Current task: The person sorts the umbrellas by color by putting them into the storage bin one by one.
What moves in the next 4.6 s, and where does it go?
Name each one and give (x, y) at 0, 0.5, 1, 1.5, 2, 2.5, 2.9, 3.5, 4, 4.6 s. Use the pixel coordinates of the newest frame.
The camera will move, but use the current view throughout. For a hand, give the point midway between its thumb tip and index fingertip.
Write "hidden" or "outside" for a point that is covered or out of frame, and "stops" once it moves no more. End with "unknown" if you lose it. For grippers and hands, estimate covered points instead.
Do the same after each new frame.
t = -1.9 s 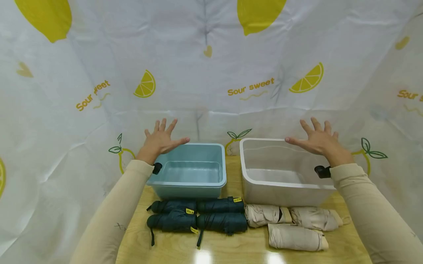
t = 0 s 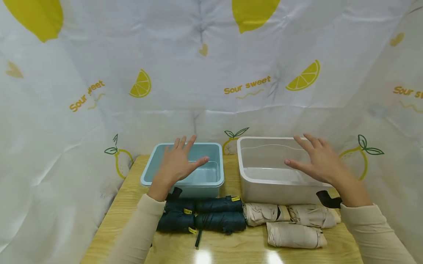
left hand: (206, 147) (229, 166) (248, 182) (248, 180) (248, 172) (250, 168) stops
right hand: (297, 150) (305, 168) (341, 179) (351, 196) (341, 208) (336, 213) (336, 216) (340, 210) stops

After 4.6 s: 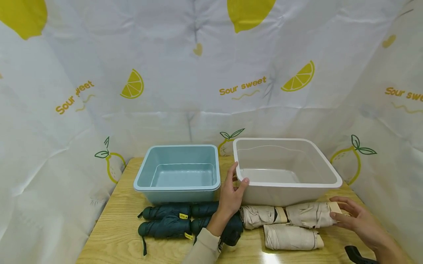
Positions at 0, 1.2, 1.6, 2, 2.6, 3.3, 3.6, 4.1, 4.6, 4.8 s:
beige folded umbrella: (313, 214) (326, 208) (326, 203) (325, 196) (315, 178) (297, 161) (289, 157) (277, 153) (269, 154) (267, 153)
right hand: (336, 207) (353, 199) (354, 193) (355, 184) (343, 166) (322, 151) (313, 146) (298, 142) (287, 142) (284, 143)

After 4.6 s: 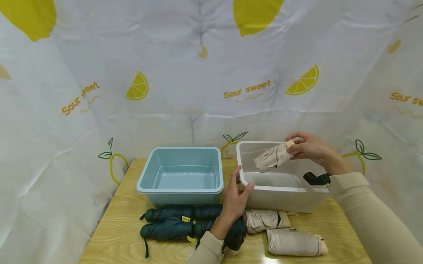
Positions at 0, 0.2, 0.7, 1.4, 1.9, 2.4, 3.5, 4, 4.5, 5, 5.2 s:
beige folded umbrella: (274, 157) (271, 157) (268, 159) (261, 163) (257, 167) (257, 168) (261, 173) (260, 178) stops
right hand: (291, 145) (288, 146) (282, 149) (273, 155) (269, 158) (271, 159) (280, 166) (278, 163) (274, 150) (291, 155) (304, 167)

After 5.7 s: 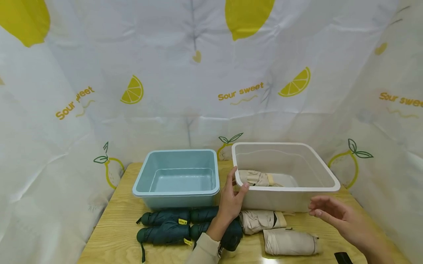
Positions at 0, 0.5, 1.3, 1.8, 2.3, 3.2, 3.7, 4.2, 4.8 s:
beige folded umbrella: (293, 242) (293, 242) (293, 242) (293, 242) (293, 240) (293, 237) (294, 235) (297, 231) (297, 218)
right hand: (320, 208) (318, 230) (315, 242) (317, 243) (318, 238) (316, 228) (315, 227) (318, 223) (319, 211)

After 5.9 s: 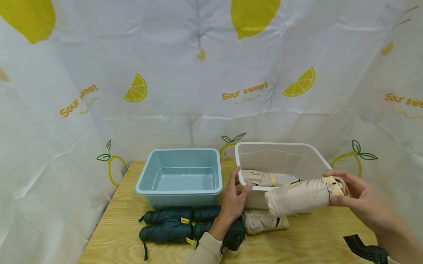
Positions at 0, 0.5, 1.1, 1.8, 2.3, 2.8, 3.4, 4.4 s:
beige folded umbrella: (305, 197) (301, 180) (293, 168) (286, 157) (279, 155) (272, 154) (265, 156) (259, 160)
right hand: (333, 186) (330, 174) (321, 161) (311, 151) (302, 147) (293, 148) (283, 148) (275, 150)

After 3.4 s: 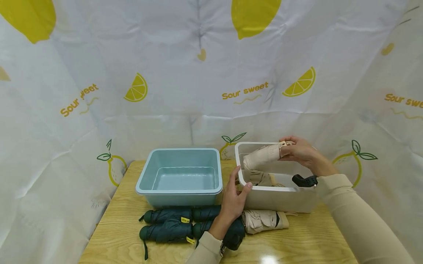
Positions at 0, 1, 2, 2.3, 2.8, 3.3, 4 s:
beige folded umbrella: (265, 156) (259, 159) (257, 164) (258, 165) (260, 169) (260, 170) (263, 172)
right hand: (283, 148) (275, 150) (272, 155) (276, 158) (281, 163) (278, 163) (276, 155)

